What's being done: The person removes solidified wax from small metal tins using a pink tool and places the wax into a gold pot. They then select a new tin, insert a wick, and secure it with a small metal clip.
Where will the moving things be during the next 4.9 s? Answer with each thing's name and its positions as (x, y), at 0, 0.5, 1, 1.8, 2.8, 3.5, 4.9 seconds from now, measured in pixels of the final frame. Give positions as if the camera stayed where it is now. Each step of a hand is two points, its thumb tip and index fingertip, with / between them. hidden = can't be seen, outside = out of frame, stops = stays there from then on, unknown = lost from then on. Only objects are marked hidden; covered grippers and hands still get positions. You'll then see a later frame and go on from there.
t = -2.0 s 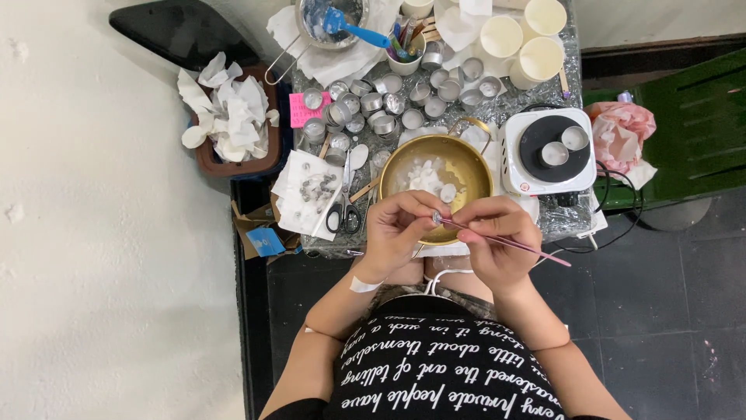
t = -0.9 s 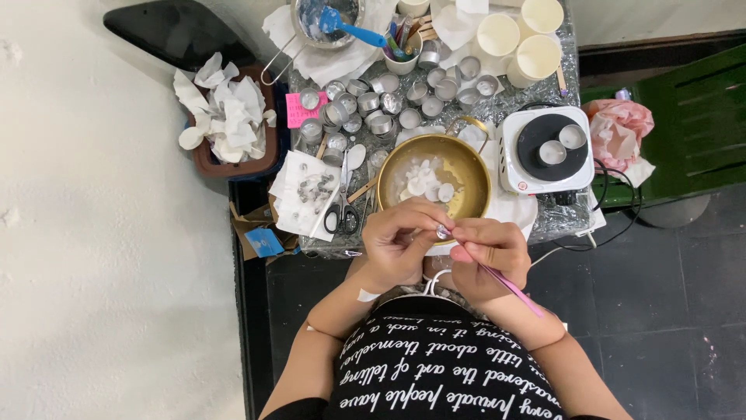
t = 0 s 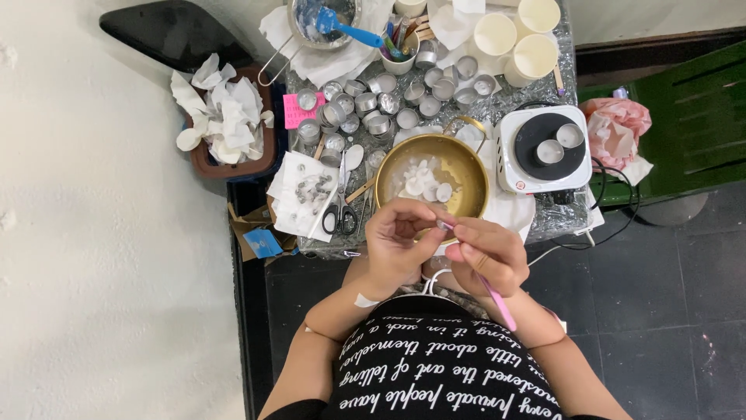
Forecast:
pink tweezers: (485, 281) (486, 281) (511, 269) (508, 274) (506, 227) (520, 246) (537, 249)
left hand: (440, 231)/(433, 218) (444, 229)/(445, 216) (446, 233)/(441, 220) (453, 236)/(449, 227) (453, 233)/(452, 219) (442, 226)/(442, 211) (445, 238)/(440, 223)
right hand: (444, 245)/(471, 242) (441, 244)/(466, 244) (456, 244)/(473, 239) (463, 242)/(478, 242) (493, 227)/(489, 224) (472, 231)/(496, 223) (458, 230)/(515, 243)

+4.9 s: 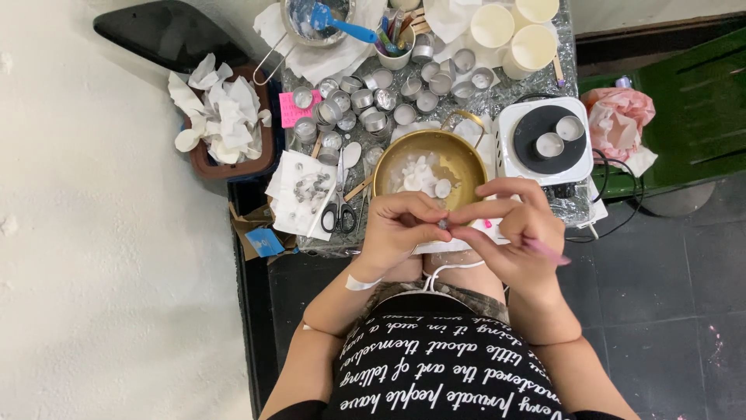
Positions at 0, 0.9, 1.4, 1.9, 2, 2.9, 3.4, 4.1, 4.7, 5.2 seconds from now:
pink tweezers: (534, 244) (484, 250) (503, 229) (542, 234) (554, 232) (532, 221) (436, 128) (425, 171) (442, 194) (462, 211)
small metal wick clip: (443, 223) (447, 216) (448, 225) (426, 201) (410, 190) (435, 206) (356, 168) (368, 179) (393, 184) (404, 186)
left hand: (444, 235)/(438, 220) (438, 224)/(439, 216) (437, 220)/(441, 215) (418, 201)/(412, 201) (406, 194)/(399, 193) (427, 210)/(427, 199) (349, 175)/(347, 165) (366, 184)/(365, 174) (392, 191)/(388, 180) (395, 188)/(394, 179)
right hand: (455, 226)/(512, 238) (448, 214)/(481, 234) (448, 225)/(484, 230) (465, 226)/(501, 233) (482, 218)/(519, 226) (459, 199)/(497, 210) (414, 128)/(428, 124) (372, 179)/(418, 171) (393, 186)/(426, 187) (409, 197)/(441, 200)

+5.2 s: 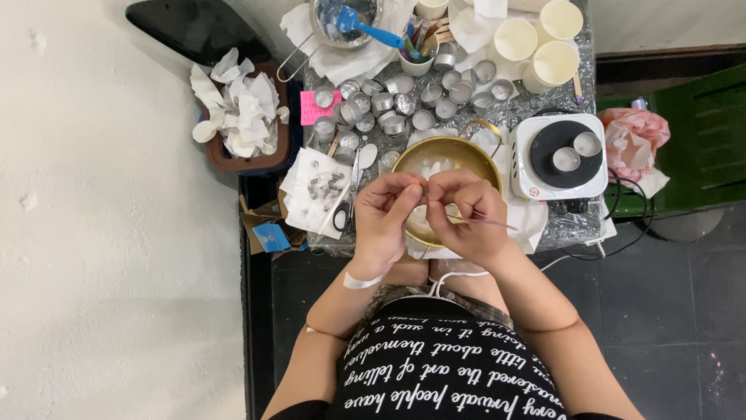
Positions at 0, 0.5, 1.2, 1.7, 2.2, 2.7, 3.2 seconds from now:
pink tweezers: (480, 218) (495, 217) (495, 247) (511, 207) (491, 224) (511, 220) (525, 225)
small metal wick clip: (424, 189) (438, 200) (432, 188) (436, 185) (441, 202) (446, 205) (450, 203)
left hand: (414, 191)/(414, 182) (431, 211)/(428, 200) (428, 192)/(424, 189) (432, 195)/(426, 188) (437, 207)/(434, 193) (442, 203)/(434, 196) (444, 200)/(437, 191)
right hand: (428, 201)/(461, 205) (444, 197)/(480, 201) (438, 193)/(478, 210) (446, 192)/(488, 198) (438, 201)/(472, 204) (448, 205)/(483, 206) (458, 212)/(490, 213)

